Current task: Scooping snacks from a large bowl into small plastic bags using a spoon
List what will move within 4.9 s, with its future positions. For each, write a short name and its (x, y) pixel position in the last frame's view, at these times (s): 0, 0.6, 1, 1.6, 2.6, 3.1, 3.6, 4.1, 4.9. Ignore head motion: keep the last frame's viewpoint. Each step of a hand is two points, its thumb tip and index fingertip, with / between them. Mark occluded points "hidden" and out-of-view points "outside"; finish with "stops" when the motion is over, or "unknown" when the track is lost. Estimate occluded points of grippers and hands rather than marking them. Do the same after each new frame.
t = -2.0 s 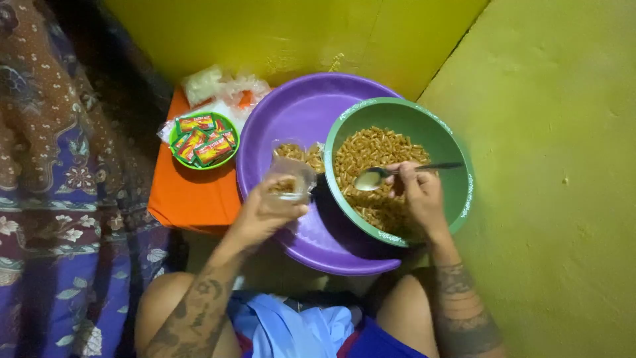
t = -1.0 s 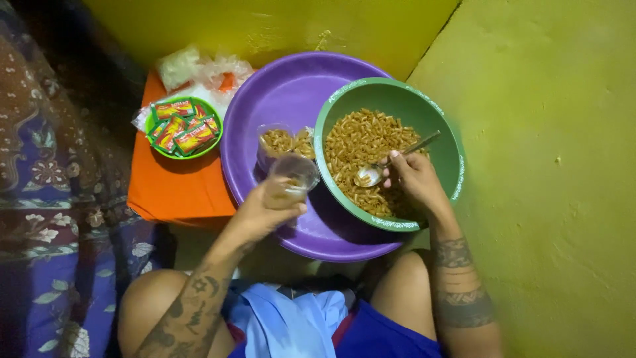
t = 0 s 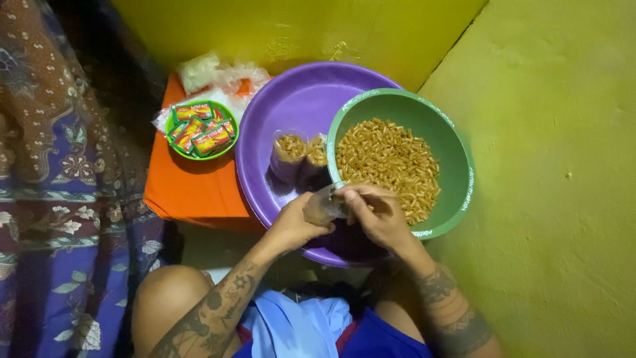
metal spoon: (356, 197) (357, 200) (347, 205) (341, 210) (350, 205) (340, 209) (352, 202) (416, 169) (410, 173)
small clear plastic snack bag: (324, 205) (325, 202) (318, 205) (318, 205) (323, 200) (319, 205) (319, 202) (318, 195) (323, 191)
left hand: (334, 232)/(326, 207) (333, 223)/(325, 198) (333, 222)/(324, 196) (328, 223)/(324, 196) (330, 220)/(325, 195) (330, 222)/(325, 193) (328, 218)/(324, 191) (330, 216)/(319, 190) (341, 218)/(326, 191)
right hand: (347, 192)/(338, 194) (351, 194)/(338, 190) (342, 198)/(330, 195) (333, 208)/(323, 205) (344, 199)/(331, 201) (335, 209)/(325, 208) (343, 197)/(332, 196) (413, 157)/(395, 166) (405, 165)/(397, 184)

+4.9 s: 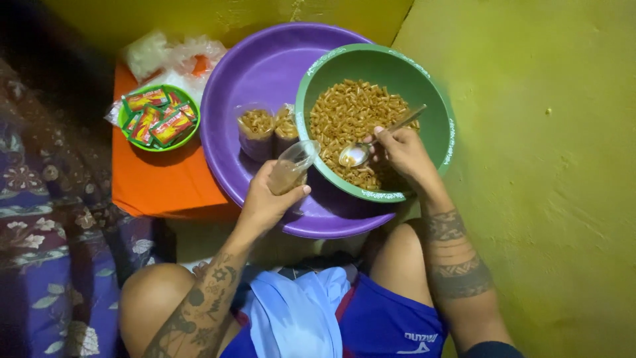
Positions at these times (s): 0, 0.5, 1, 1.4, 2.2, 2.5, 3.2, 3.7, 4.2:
metal spoon: (383, 135) (387, 137) (335, 170) (318, 181) (313, 185) (310, 194) (310, 190) (308, 190) (330, 180)
small clear plastic snack bag: (292, 167) (305, 177) (304, 176) (299, 182) (296, 181) (293, 178) (293, 184) (290, 185) (295, 178)
left hand: (315, 193)/(296, 167) (312, 204)/(296, 172) (308, 202)/(296, 172) (306, 205)/(300, 172) (308, 202)/(299, 173) (307, 198)/(297, 169) (302, 199)/(295, 170) stops
right hand: (376, 127)/(371, 148) (383, 126)/(371, 140) (320, 165)/(314, 162) (308, 182)/(301, 179) (304, 184)/(295, 181) (302, 190)/(290, 187) (299, 187)/(295, 190) (294, 187)/(293, 194) (320, 174)/(307, 172)

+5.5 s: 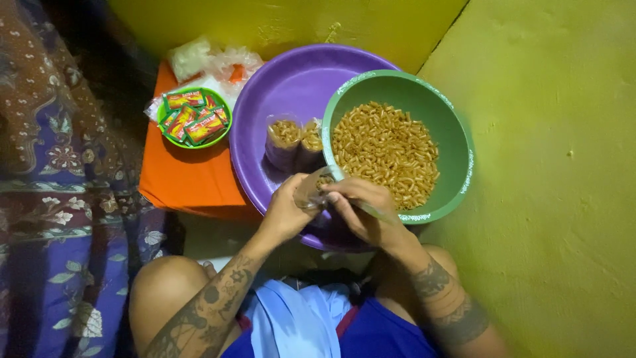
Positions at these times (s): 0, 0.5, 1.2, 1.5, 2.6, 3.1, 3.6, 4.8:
metal spoon: (344, 197) (339, 202) (443, 146) (413, 157) (419, 157) (331, 195) (345, 185) (336, 180)
small clear plastic snack bag: (315, 189) (313, 191) (158, 124) (165, 130) (312, 185) stops
left hand: (326, 210)/(321, 184) (326, 212)/(321, 186) (197, 148)/(183, 128) (201, 151)/(189, 133) (318, 213)/(312, 188) (319, 216)/(323, 184) (323, 212)/(323, 185) (300, 180)/(306, 176)
right hand: (333, 194)/(324, 191) (326, 200)/(318, 196) (443, 140)/(426, 136) (412, 157)/(404, 150) (413, 153)/(404, 154) (332, 194)/(321, 193) (339, 182)/(332, 177) (339, 182)/(334, 180)

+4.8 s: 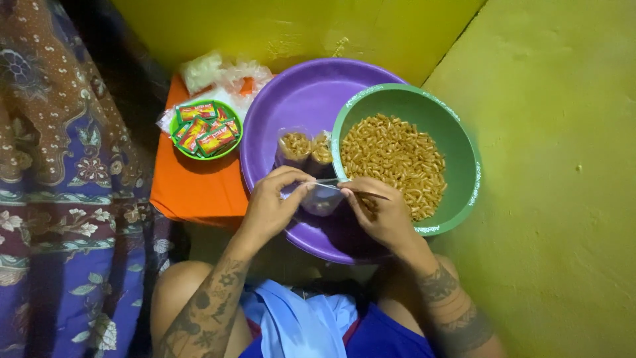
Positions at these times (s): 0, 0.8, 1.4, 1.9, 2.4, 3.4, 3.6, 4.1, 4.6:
metal spoon: (343, 189) (353, 188) (338, 198) (325, 207) (323, 204) (326, 204) (336, 207) (356, 209) (434, 128)
small clear plastic snack bag: (322, 196) (317, 199) (307, 200) (311, 198) (310, 199) (313, 213) (315, 210) (323, 211) (294, 185)
left hand: (308, 189)/(314, 185) (306, 189)/(312, 183) (299, 188)/(312, 181) (300, 187)/(319, 180) (298, 182)/(316, 174) (317, 244)/(311, 177) (315, 228)/(304, 170) (343, 234)/(336, 197) (315, 206)/(305, 173)
right hand: (346, 191)/(341, 189) (355, 190)/(354, 188) (341, 200)/(334, 195) (331, 213)/(322, 208) (329, 211)/(323, 206) (331, 216)/(318, 206) (337, 210)/(329, 202) (348, 207)/(338, 202) (438, 125)/(426, 127)

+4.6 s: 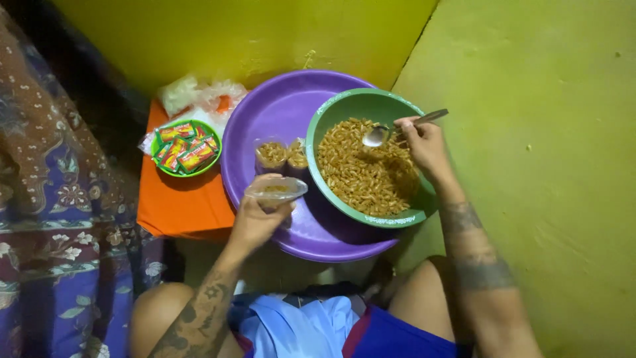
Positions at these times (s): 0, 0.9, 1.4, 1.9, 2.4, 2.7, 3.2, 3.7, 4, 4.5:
metal spoon: (403, 126) (396, 147) (404, 142) (398, 147) (398, 141) (396, 135) (359, 152) (325, 190) (320, 202) (322, 193)
small clear plastic snack bag: (275, 192) (270, 196) (280, 204) (293, 213) (278, 206) (304, 202) (303, 197) (304, 205) (303, 208) (297, 201)
left hand: (297, 210)/(285, 180) (285, 219)/(287, 190) (293, 233)/(291, 202) (289, 235)/(297, 203) (294, 238)/(289, 200) (312, 229)/(303, 203) (314, 230)/(305, 208) (311, 234)/(303, 207) (310, 232)/(303, 206) (305, 220)/(294, 201)
right hand: (407, 123)/(397, 126) (401, 141)/(398, 154) (406, 142)/(398, 143) (396, 145)/(390, 145) (403, 135)/(397, 139) (401, 127)/(393, 133) (358, 145)/(351, 154) (318, 193)/(310, 194) (314, 207)/(317, 209) (317, 197)/(311, 193)

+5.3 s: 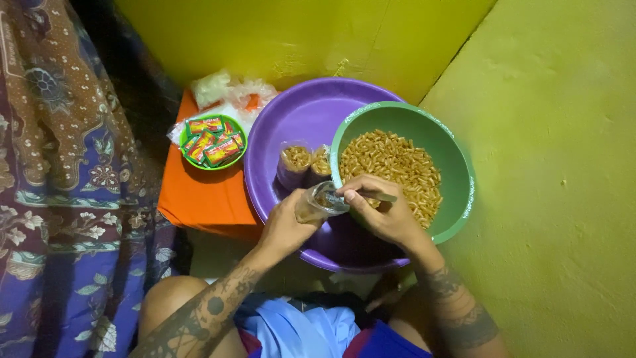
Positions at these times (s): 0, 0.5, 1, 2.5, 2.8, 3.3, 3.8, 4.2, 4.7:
metal spoon: (353, 195) (346, 199) (344, 199) (362, 190) (400, 158) (392, 171) (402, 166) (408, 163) (387, 175)
right hand: (345, 194)/(339, 193) (339, 199)/(338, 203) (339, 203)/(338, 205) (355, 187)/(350, 187) (411, 149)/(398, 154) (398, 163)/(394, 179) (411, 151)/(401, 164) (420, 146)/(406, 161) (396, 158)/(381, 176)

